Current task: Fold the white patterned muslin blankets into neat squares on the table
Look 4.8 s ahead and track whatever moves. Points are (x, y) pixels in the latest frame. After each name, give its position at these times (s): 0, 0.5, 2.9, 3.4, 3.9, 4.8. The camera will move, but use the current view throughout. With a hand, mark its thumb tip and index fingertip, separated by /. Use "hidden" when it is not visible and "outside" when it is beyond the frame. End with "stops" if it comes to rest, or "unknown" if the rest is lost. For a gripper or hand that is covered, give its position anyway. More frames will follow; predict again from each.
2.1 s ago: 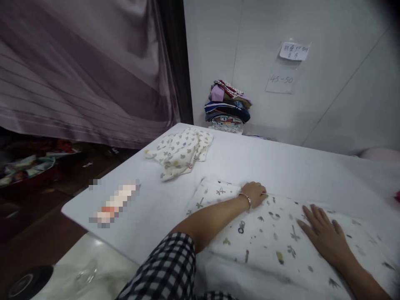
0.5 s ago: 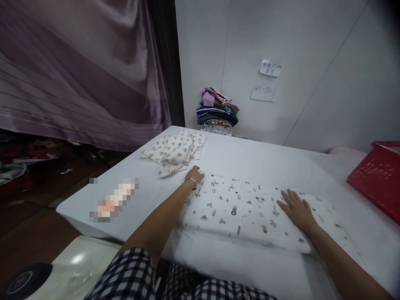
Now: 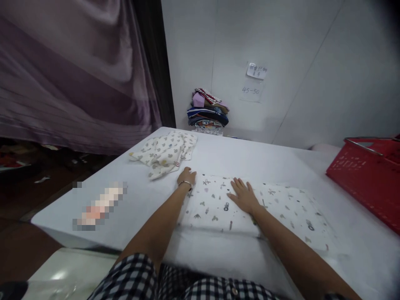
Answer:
white muslin blanket with small colorful prints: (247, 208) (248, 209) (239, 205) (237, 205) (240, 204) (242, 204)
left hand: (195, 172)/(191, 170) (194, 182)/(187, 180) (194, 179)/(184, 176) unknown
right hand: (228, 194)/(231, 181) (222, 222)/(222, 202) (347, 248)/(346, 242) (344, 246)/(351, 251) (270, 206)/(269, 191) (277, 185)/(273, 186)

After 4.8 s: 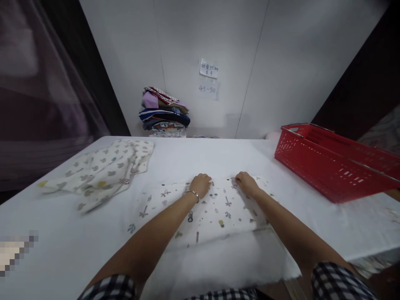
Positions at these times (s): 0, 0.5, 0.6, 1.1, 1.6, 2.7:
left hand: (210, 183)/(211, 182) (210, 179)/(209, 181) (210, 180)/(209, 182) (211, 179)/(210, 179) (221, 190)/(220, 182) (143, 207)/(134, 201)
right hand: (238, 180)/(235, 181) (236, 177)/(234, 179) (236, 178)/(234, 178) (223, 194)/(221, 182) (237, 187)/(238, 177) (196, 211)/(197, 192)

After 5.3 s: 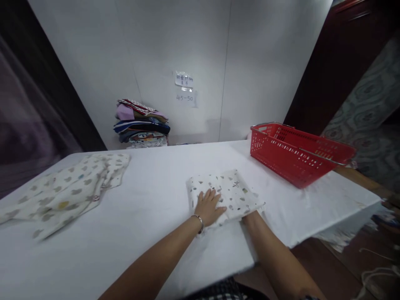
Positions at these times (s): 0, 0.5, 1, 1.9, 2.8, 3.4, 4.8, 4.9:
white muslin blanket with small colorful prints: (223, 197) (225, 196) (225, 196) (225, 198) (223, 201) (225, 199) (176, 222) (172, 220)
left hand: (226, 207)/(221, 195) (229, 209)/(225, 197) (224, 205)/(221, 197) (211, 184)/(206, 176) (204, 204)/(202, 196) (197, 177)/(194, 178) (157, 186)/(156, 182) (144, 190)/(144, 186)

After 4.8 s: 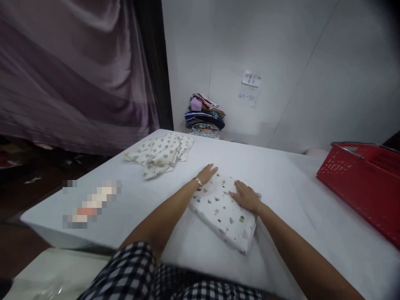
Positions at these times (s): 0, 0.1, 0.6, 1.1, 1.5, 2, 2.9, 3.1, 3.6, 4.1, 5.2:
white muslin blanket with small colorful prints: (225, 208) (223, 204) (225, 204) (226, 204) (226, 203) (226, 203) (222, 200) (221, 200) (225, 204) (223, 208) hidden
left hand: (217, 170)/(213, 166) (208, 170)/(206, 166) (179, 203)/(183, 193) (186, 202)/(190, 191) (187, 199)/(190, 193) (184, 199)/(190, 191) (213, 211)/(215, 197) (213, 210)/(214, 197) (221, 243)/(233, 226) (225, 237)/(239, 224) unknown
right hand: (233, 191)/(237, 181) (240, 189)/(243, 179) (236, 257)/(231, 227) (244, 243)/(234, 227) (250, 243)/(233, 234) (246, 248)/(230, 237) (232, 221)/(236, 201) (231, 218)/(235, 201) (261, 205)/(257, 203) (249, 201)/(246, 207) (253, 196)/(248, 195)

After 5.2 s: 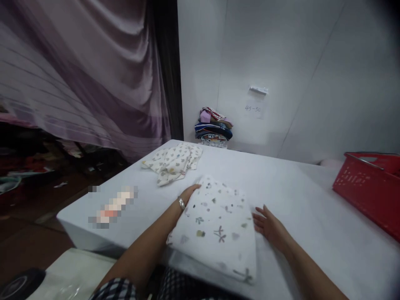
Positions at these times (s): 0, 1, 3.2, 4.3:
white muslin blanket with small colorful prints: hidden (214, 222) (262, 199) (232, 206)
right hand: (263, 206)/(257, 205) (244, 205)/(234, 201) unknown

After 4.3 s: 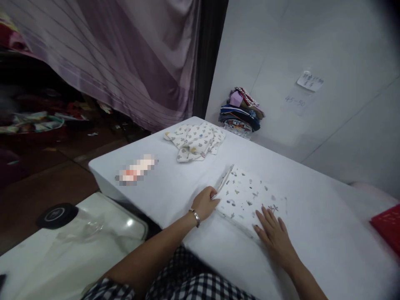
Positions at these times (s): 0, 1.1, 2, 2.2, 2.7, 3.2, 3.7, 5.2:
white muslin blanket with small colorful prints: (251, 204) (245, 200) (243, 200) (243, 200) (245, 201) (246, 201) (248, 204) (238, 203)
left hand: (217, 200)/(216, 195) (229, 178)/(227, 183) (226, 177)/(224, 185) (223, 185)/(223, 189) (221, 194)/(222, 194) (220, 190)/(216, 193) (217, 201)/(217, 200) (227, 182)/(223, 182)
right hand: (258, 229)/(256, 212) (237, 184)/(239, 176) (232, 187)/(233, 177) (227, 195)/(228, 184) (226, 197)/(228, 185) (224, 197)/(226, 186) (219, 208)/(222, 193) (235, 170)/(236, 167)

